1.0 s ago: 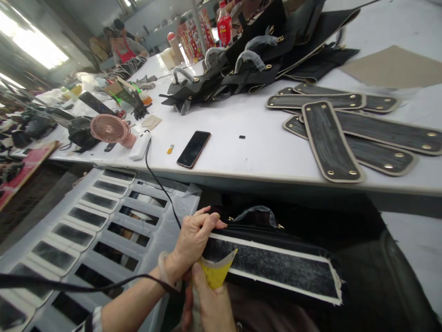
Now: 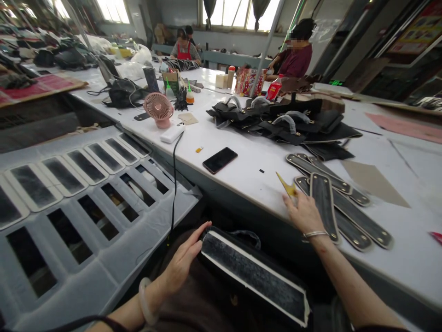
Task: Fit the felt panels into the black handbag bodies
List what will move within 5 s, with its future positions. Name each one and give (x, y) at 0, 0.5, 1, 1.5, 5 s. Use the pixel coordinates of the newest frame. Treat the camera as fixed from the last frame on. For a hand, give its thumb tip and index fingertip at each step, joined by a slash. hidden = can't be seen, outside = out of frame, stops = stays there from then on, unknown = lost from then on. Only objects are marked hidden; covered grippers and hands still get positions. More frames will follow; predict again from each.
yellow glue scraper: (291, 192) (280, 183) (289, 190) stops
black handbag body: (252, 279) (252, 272) (253, 279) (242, 269) (242, 272)
left hand: (199, 239)/(208, 224) (201, 240)/(208, 223) (205, 234)/(215, 224) (210, 226)/(218, 223) (207, 234)/(209, 216)
right hand: (285, 196)/(292, 192) (282, 188)/(285, 182) (318, 266)/(303, 259) (316, 288)/(294, 270) unknown

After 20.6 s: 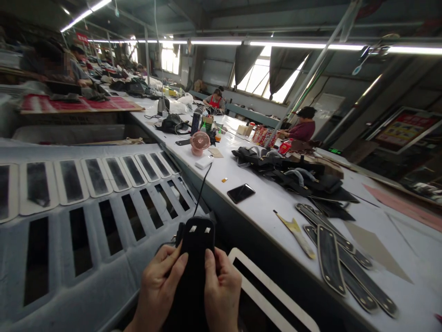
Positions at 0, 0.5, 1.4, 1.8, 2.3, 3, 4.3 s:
black handbag body: (192, 286) (190, 282) (182, 291) (183, 291) (177, 294) (184, 284) (197, 283)
left hand: (185, 258)/(191, 248) (188, 252)/(190, 236) (183, 225)/(197, 228) (175, 225)/(198, 227) unknown
right hand: (209, 252)/(201, 252) (212, 248)/(208, 246) (207, 258)/(201, 246) (211, 259)/(213, 242) (203, 259)/(211, 244) (210, 242)/(203, 237) unknown

